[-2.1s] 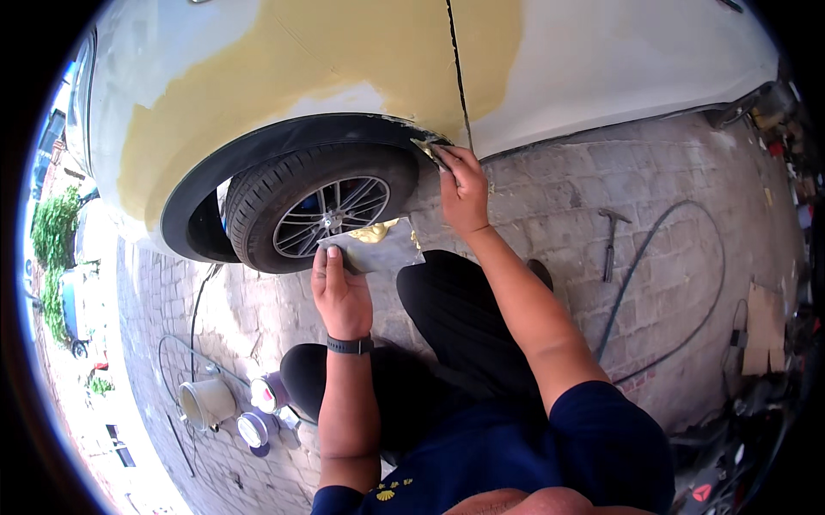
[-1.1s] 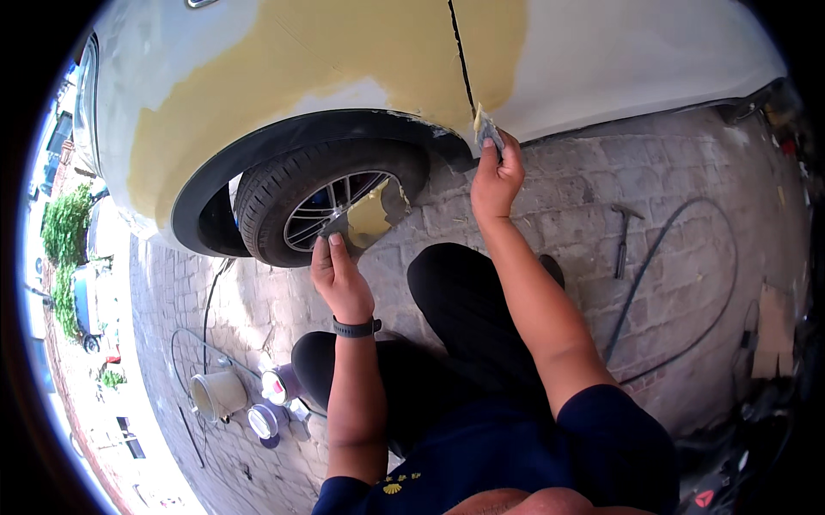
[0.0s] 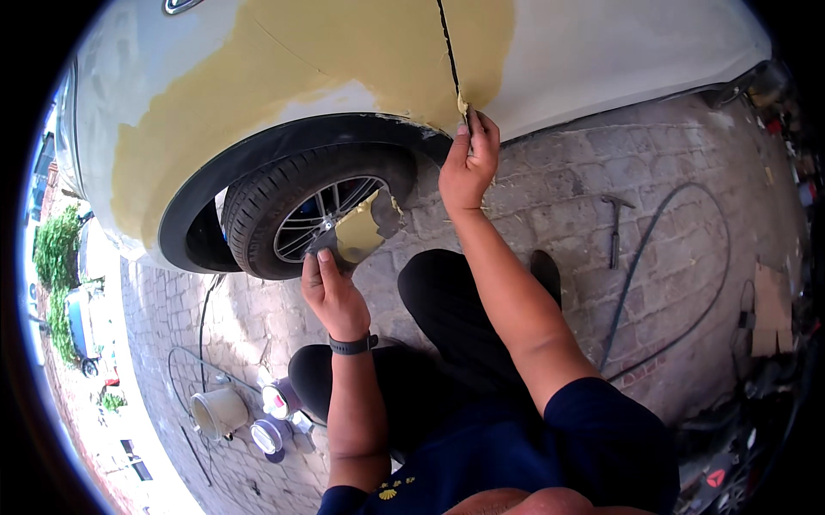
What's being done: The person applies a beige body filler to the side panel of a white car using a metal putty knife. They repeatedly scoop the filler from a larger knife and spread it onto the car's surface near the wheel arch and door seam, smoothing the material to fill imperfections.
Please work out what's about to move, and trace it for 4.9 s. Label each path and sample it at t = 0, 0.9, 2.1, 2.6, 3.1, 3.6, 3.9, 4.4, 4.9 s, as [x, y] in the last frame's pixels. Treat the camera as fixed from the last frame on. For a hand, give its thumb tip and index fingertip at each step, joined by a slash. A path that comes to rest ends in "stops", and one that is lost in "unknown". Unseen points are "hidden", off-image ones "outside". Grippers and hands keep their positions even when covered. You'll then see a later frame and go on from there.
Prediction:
wide metal blade with filler patch: [357, 230] [358, 229] [358, 230] [356, 232] [358, 232] [351, 231] [346, 232] [338, 237] [330, 240]
gray metal putty spreader: [465, 116] [455, 126] [464, 127] [467, 135] [452, 137] [425, 138] [419, 120] [402, 119] [391, 150]
left hand: [319, 254]/[332, 242] [322, 252]/[333, 240] [319, 253]/[333, 241] [319, 254]/[331, 242] [319, 254]/[333, 245] [315, 258]/[327, 244] [308, 260]/[321, 248] [299, 265]/[313, 254] [292, 268]/[307, 255]
right hand: [461, 128]/[467, 107] [451, 140]/[453, 117] [459, 139]/[464, 118] [462, 147]/[465, 127] [455, 149]/[453, 130] [432, 150]/[432, 125] [420, 142]/[422, 112] [408, 145]/[404, 112] [421, 160]/[404, 136]

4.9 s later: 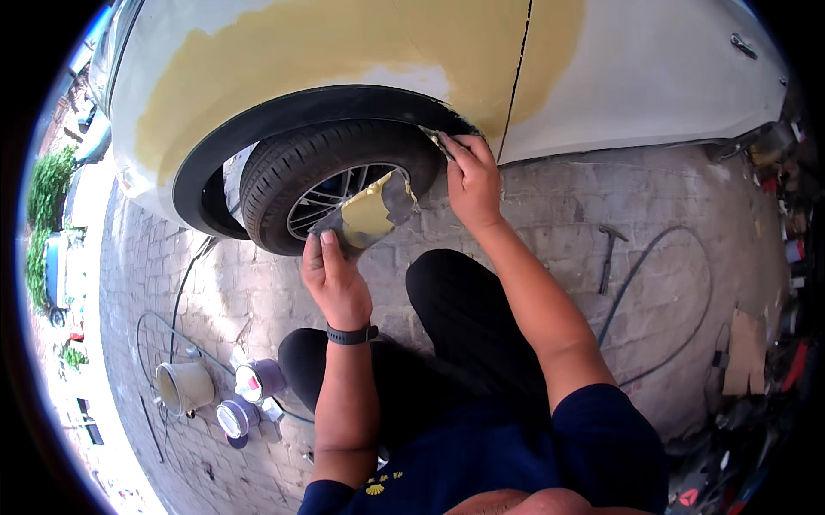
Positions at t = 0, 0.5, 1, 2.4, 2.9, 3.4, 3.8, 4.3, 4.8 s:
wide metal blade with filler patch: [367, 211] [381, 205] [390, 199] [402, 194] [403, 195] [402, 197] [403, 196] [405, 197] [453, 236]
gray metal putty spreader: [437, 140] [482, 121] [497, 95] [508, 116] [499, 130] [521, 127] [500, 134] [529, 133] [509, 224]
left hand: [322, 232]/[339, 222] [337, 226]/[351, 215] [349, 221]/[364, 213] [362, 214]/[376, 204] [363, 214]/[376, 202] [361, 217]/[374, 204] [362, 217]/[374, 205] [368, 216]/[381, 205] [411, 217]/[427, 217]
right hand: [462, 155]/[453, 129] [483, 124]/[490, 113] [501, 100]/[511, 94] [511, 119]/[522, 112] [501, 132]/[506, 123] [520, 133]/[528, 126] [503, 136]/[510, 127] [534, 139]/[539, 135] [515, 229]/[513, 220]

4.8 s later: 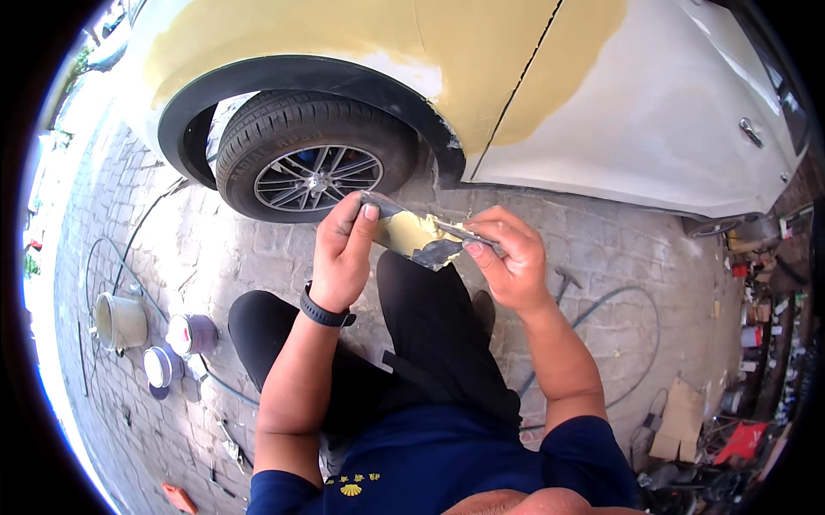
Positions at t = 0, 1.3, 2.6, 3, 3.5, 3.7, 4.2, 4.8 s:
wide metal blade with filler patch: [407, 233] [289, 223] [241, 187] [245, 181] [240, 195] [233, 202] [258, 198] [265, 191]
gray metal putty spreader: [464, 236] [318, 269] hidden hidden outside outside [353, 42] outside
left hand: [372, 204]/[387, 209] [248, 249]/[266, 244] [223, 209]/[234, 206] [227, 206]/[237, 203] [223, 219]/[237, 212] [207, 231]/[221, 216] [226, 224]/[239, 207] [232, 218]/[247, 206]
right hand: [469, 242]/[469, 232] [347, 275]/[320, 265] unknown

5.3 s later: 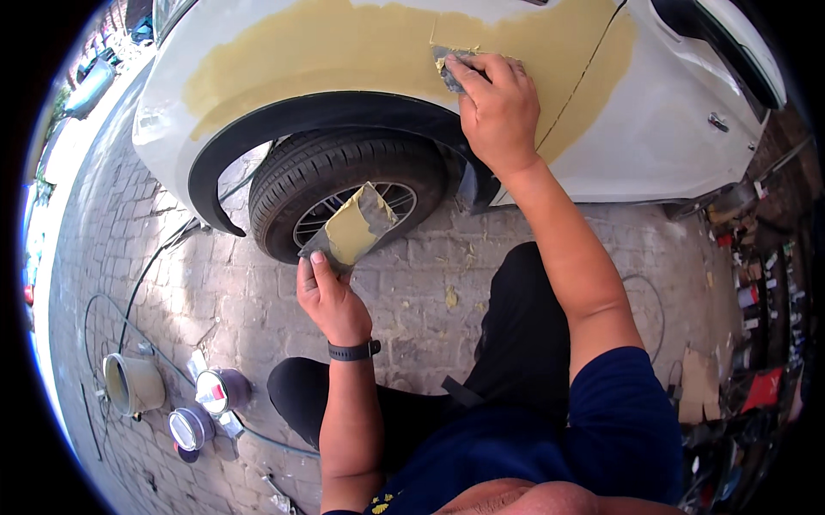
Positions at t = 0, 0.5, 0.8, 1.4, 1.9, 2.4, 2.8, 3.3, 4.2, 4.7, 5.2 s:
wide metal blade with filler patch: [351, 227] [347, 230] [347, 227] [346, 231] [351, 226] [313, 219] [306, 218] [307, 228] [322, 222] [330, 222] [342, 220]
gray metal putty spreader: [462, 67] [454, 118] [471, 19] [453, 101] [411, 196] [362, 208] outside [382, 71] [403, 36] [421, 5] [411, 50]
left hand: [313, 254]/[328, 244] [310, 258]/[323, 248] [311, 256]/[322, 242] [307, 257]/[321, 246] [319, 250]/[333, 238] [287, 250]/[301, 237] [276, 250]/[291, 241] [275, 257]/[290, 246] [286, 249]/[305, 248] [294, 247]/[314, 251] [307, 241]/[325, 245]
right hand: [469, 83]/[453, 65] [455, 128]/[444, 109] [487, 44]/[468, 19] [450, 119]/[437, 97] [435, 209]/[409, 190] [396, 204]/[370, 190] [397, 8]/outside [393, 84]/[372, 69] [425, 52]/[399, 33] [442, 28]/[413, 5] [438, 57]/[415, 40]

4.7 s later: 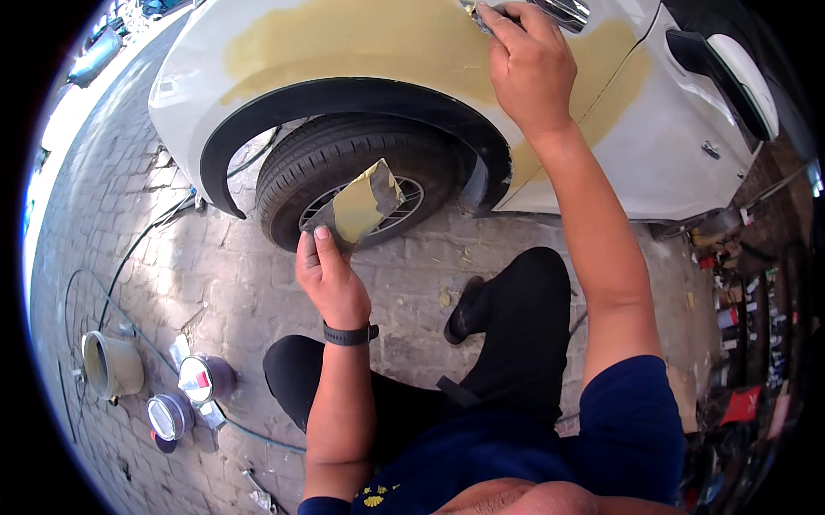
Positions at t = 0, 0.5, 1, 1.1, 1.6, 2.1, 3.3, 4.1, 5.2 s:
wide metal blade with filler patch: [357, 206] [368, 206] [368, 202] [367, 205] [364, 204] [346, 192] [354, 179] [361, 173] [362, 171]
gray metal putty spreader: [480, 15] [462, 54] [444, 52] [437, 73] [433, 8] [381, 135] [244, 54] [323, 41] hidden
left hand: [318, 227]/[337, 233] [331, 224]/[347, 230] [333, 223]/[345, 220] [331, 225]/[344, 222] [331, 223]/[346, 218] [313, 215]/[328, 201] [332, 192]/[346, 182] [338, 190]/[352, 182] [338, 188]/[352, 177]
right hand: [493, 40]/[473, 14] [484, 65]/[467, 46] [452, 71]/[438, 54] [447, 88]/[432, 69] [456, 23]/[435, 9] [409, 133]/[379, 118] [257, 37]/[246, 51] [337, 27]/[328, 38] [235, 41]/[231, 52]

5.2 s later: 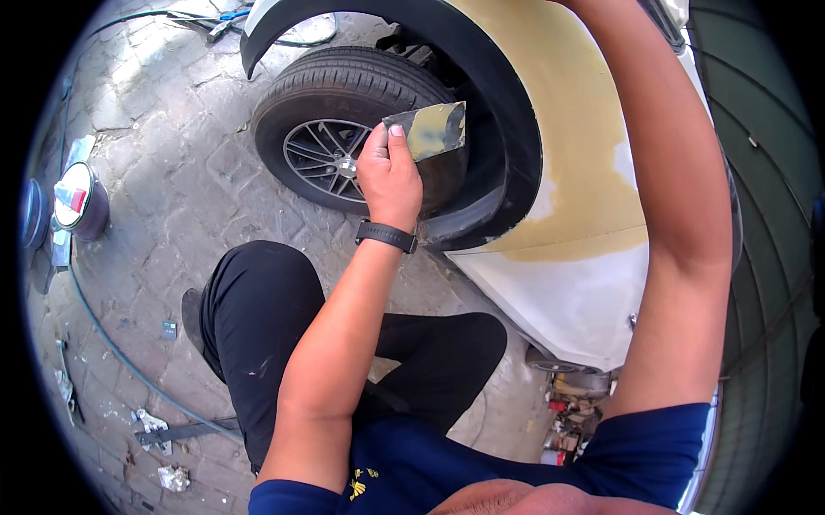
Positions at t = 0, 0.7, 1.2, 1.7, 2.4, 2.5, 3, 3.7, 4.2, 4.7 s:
wide metal blade with filler patch: [427, 131] [421, 138] [423, 140] [417, 132] [423, 146] [430, 150] [472, 235] [464, 273] [443, 205] [442, 224]
gray metal putty spreader: hidden [552, 77] [595, 64] [597, 85] [597, 111] [601, 129] [534, 224] [544, 256] [489, 228] [468, 230]
left hand: [396, 125]/[409, 127] [388, 132]/[404, 131] [387, 134]/[401, 139] [387, 128]/[400, 136] [391, 138]/[404, 139] [395, 140]/[408, 140] [448, 194]/[457, 194] [425, 235]/[444, 231] [394, 203]/[413, 199] [439, 233]/[452, 210]
right hand: outside [568, 87]/[554, 75] [614, 87]/[593, 65] outside [611, 124]/[592, 107] [612, 138]/[595, 122] [540, 245]/[538, 212] [572, 240]/[525, 232] [514, 230]/[510, 212] [487, 223]/[476, 208]

